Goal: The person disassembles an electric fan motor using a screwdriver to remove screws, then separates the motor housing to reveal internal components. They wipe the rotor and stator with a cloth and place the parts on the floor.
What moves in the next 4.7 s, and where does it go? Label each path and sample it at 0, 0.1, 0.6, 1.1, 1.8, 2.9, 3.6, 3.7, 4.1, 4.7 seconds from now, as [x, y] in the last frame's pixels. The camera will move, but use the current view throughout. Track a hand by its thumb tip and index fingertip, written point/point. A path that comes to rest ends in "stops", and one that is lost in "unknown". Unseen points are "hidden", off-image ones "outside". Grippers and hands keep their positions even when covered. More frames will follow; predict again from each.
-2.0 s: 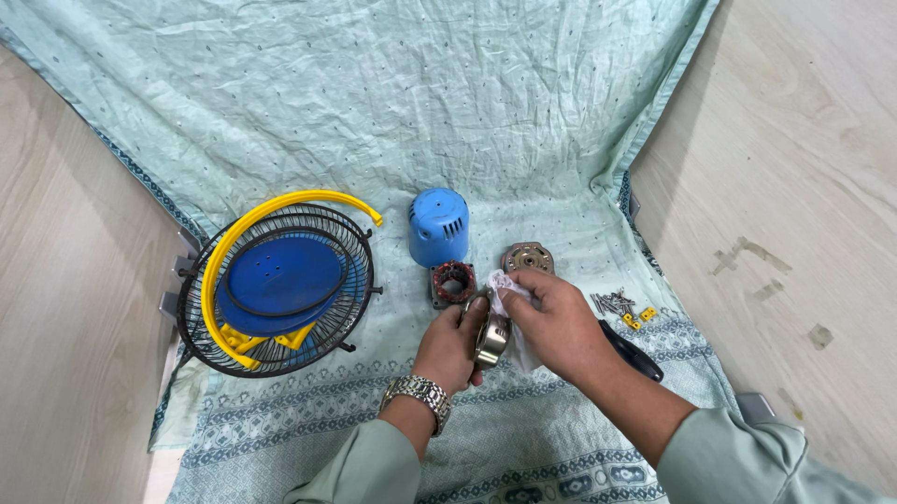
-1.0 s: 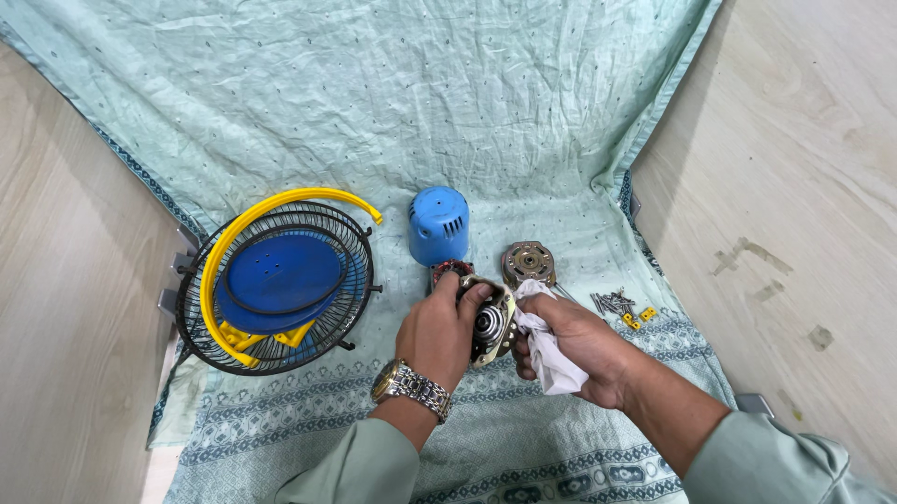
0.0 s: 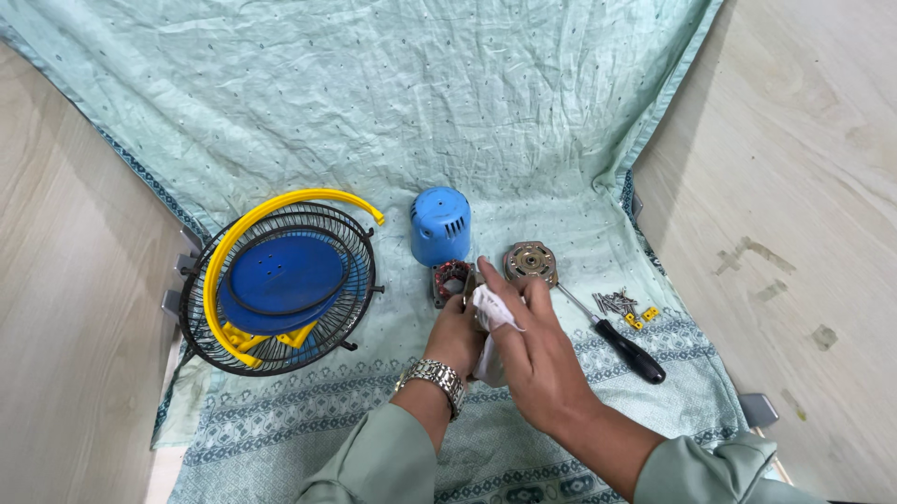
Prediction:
metal motor end cover: [472, 301] [471, 299] [481, 296] [468, 293] [467, 320] [475, 319] [512, 308] [506, 305] [513, 299] [507, 298]
white wiping cloth: [492, 322] [487, 320] [485, 326] [474, 313] [490, 335] [496, 351] [542, 287] [541, 295] [549, 292] [530, 314]
left hand: [484, 303]/[480, 299] [480, 302]/[482, 301] [485, 311]/[499, 313] [480, 313]/[484, 327] [475, 331]/[482, 338] [479, 343]/[486, 345] [507, 337]/[512, 336] [510, 330]/[515, 331] [511, 327]/[521, 333] [504, 311]/[511, 331]
right hand: [501, 323]/[485, 268] [499, 328]/[484, 267] [491, 336]/[496, 311] [485, 336]/[476, 307] [503, 358]/[489, 322] [507, 374]/[484, 347] [542, 288]/[541, 267] [542, 302]/[537, 279] [548, 286]/[548, 270] [530, 310]/[536, 291]

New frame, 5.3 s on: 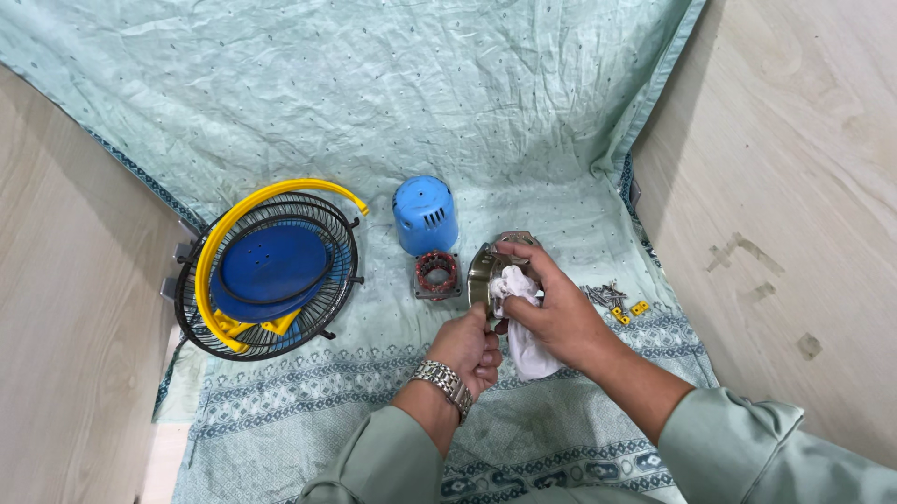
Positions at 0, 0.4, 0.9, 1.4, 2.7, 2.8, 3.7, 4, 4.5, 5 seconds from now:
metal motor end cover: [486, 287] [495, 296] [504, 294] [523, 299] [503, 316] [501, 315] [502, 321] [491, 300] [493, 301] [482, 300]
white wiping cloth: [521, 315] [534, 319] [546, 322] [555, 348] [517, 312] [520, 317] [514, 311] [502, 333] [508, 314] [497, 315]
left hand: [484, 304]/[489, 327] [494, 320]/[494, 339] [494, 318]/[494, 342] [511, 299]/[513, 357] [511, 316]/[515, 299] [509, 319]/[515, 307] [474, 274]/[514, 293] [466, 265]/[502, 289] [467, 262]/[510, 279] [461, 257]/[490, 263]
right hand: [507, 303]/[503, 247] [519, 315]/[508, 264] [527, 306]/[506, 259] [522, 272]/[506, 257] [530, 333]/[513, 292] [534, 335]/[514, 296] [528, 319]/[513, 290] [519, 341]/[501, 314] [519, 314]/[505, 287] [506, 316]/[507, 295]

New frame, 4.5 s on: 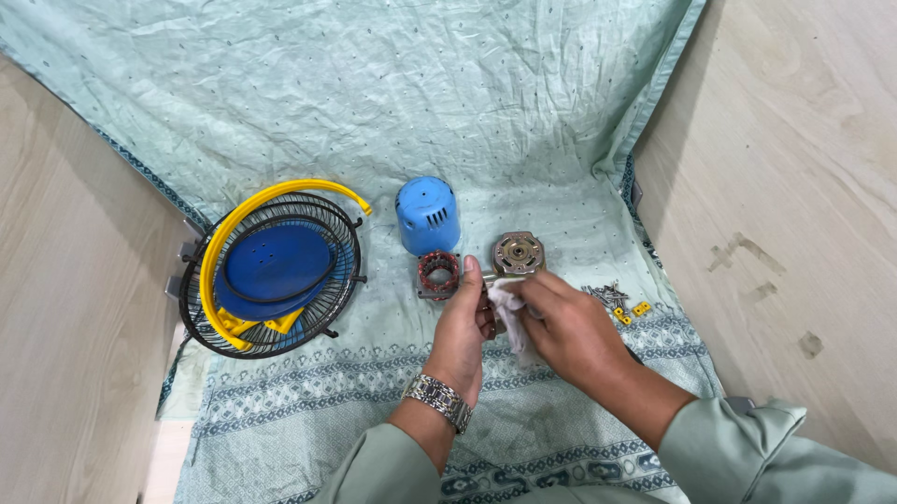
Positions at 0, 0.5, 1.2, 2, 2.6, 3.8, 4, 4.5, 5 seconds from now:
metal motor end cover: [493, 301] [482, 299] [492, 300] [476, 294] [483, 293] [459, 287] [476, 306] [456, 301] [472, 292]
white wiping cloth: [509, 314] [498, 315] [516, 309] [498, 328] [500, 307] [488, 323] [514, 330] [489, 338] [488, 325]
left hand: [468, 262]/[511, 279] [462, 257]/[491, 263] [469, 261]/[492, 264] [462, 290]/[470, 280] [465, 286]/[482, 276] [427, 280]/[444, 272] [444, 286]/[458, 278] [427, 289]/[444, 283] [451, 281]/[467, 277]
right hand: [520, 313]/[506, 286] [507, 316]/[507, 294] [520, 303]/[515, 281] [510, 339]/[496, 316] [508, 302]/[505, 285] [489, 347]/[484, 307] [507, 309]/[507, 293] [501, 358]/[490, 317] [491, 316]/[489, 301]

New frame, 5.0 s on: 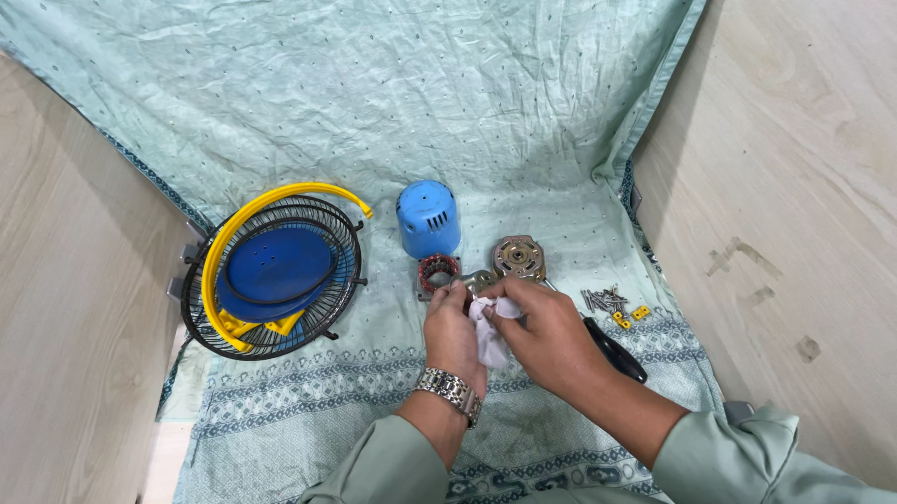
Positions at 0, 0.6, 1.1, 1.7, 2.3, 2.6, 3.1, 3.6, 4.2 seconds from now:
metal motor end cover: [475, 294] [499, 319] [505, 330] [493, 327] [482, 333] [485, 313] [483, 321] [467, 315] [477, 317]
white wiping cloth: [491, 326] [522, 304] [500, 289] [537, 319] [519, 323] [505, 323] [507, 347] [488, 344] [488, 352]
left hand: [454, 282]/[470, 279] [466, 292]/[486, 287] [473, 292]/[495, 293] [463, 288]/[485, 290] [464, 284]/[474, 293] [450, 260]/[487, 268] [454, 271]/[484, 281] [444, 258]/[466, 275] [451, 266]/[475, 284]
right hand: [493, 318]/[492, 303] [519, 290]/[519, 272] [515, 308]/[499, 288] [532, 296]/[515, 306] [513, 322]/[503, 309] [499, 324]/[492, 305] [494, 338]/[487, 342] [486, 351]/[482, 346] [482, 354]/[475, 354]

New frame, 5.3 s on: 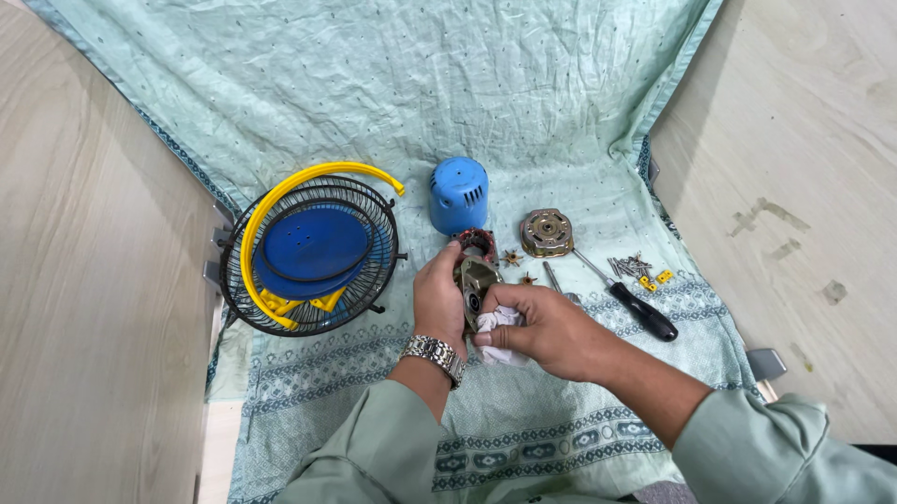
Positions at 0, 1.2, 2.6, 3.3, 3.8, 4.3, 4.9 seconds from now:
metal motor end cover: [475, 287] [500, 265] [501, 283] [502, 284] [512, 286] [506, 278] [508, 291]
white wiping cloth: [500, 336] [506, 305] [513, 304] [517, 308] [528, 283] [522, 284] [515, 285]
left hand: [449, 243]/[478, 247] [494, 219]/[499, 241] [490, 227]/[503, 244] [481, 226]/[500, 247] [506, 235]/[502, 244] [500, 233]/[504, 241] [492, 246]/[509, 251]
right hand: [481, 340]/[488, 338] [513, 317]/[494, 303] [519, 319]/[512, 300] [523, 321]/[521, 308] [527, 269]/[506, 260] [523, 272]/[498, 270] [511, 269]/[503, 266]

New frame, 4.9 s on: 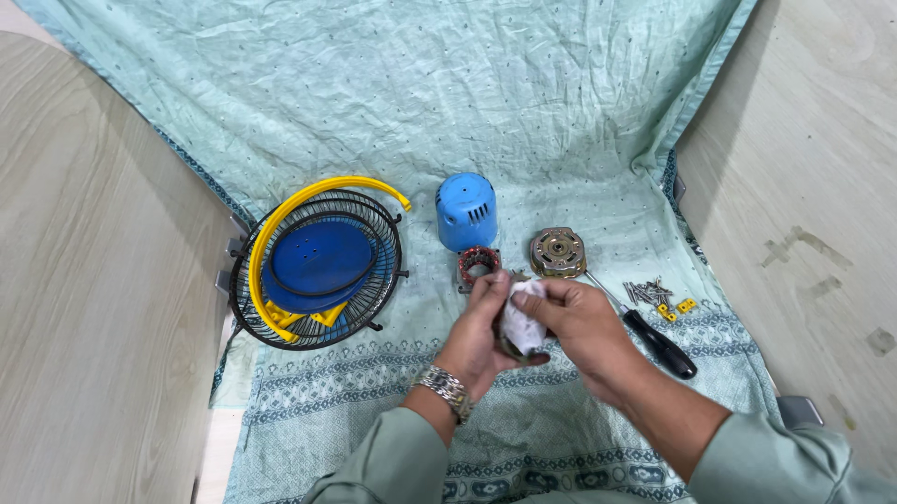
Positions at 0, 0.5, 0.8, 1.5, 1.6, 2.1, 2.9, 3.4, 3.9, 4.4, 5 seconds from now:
metal motor end cover: [516, 322] [514, 309] [513, 290] [518, 304] [521, 305] [519, 295] [517, 308] [511, 303] [484, 312] [449, 339] hidden
white wiping cloth: [523, 316] [526, 325] [530, 305] [533, 296] [538, 291] [531, 304] [524, 294] [520, 314] [530, 356] [579, 350] [546, 298]
left hand: [499, 275]/[520, 278] [492, 273]/[521, 275] [505, 278]/[505, 256] [495, 261]/[526, 259] [498, 267]/[527, 265] [496, 268]/[525, 261] [487, 269]/[517, 272] [488, 264]/[515, 274] [481, 293]/[477, 291] [474, 346]/[435, 320] [476, 338]/[449, 309]
right hand: [519, 300]/[511, 295] [516, 303]/[507, 309] [524, 289]/[508, 287] [538, 279]/[526, 275] [545, 273]/[536, 270] [533, 282]/[522, 285] [533, 321]/[518, 294] [535, 345]/[531, 329] [527, 345]/[522, 357] [572, 335]/[565, 349] [541, 311]/[541, 292]

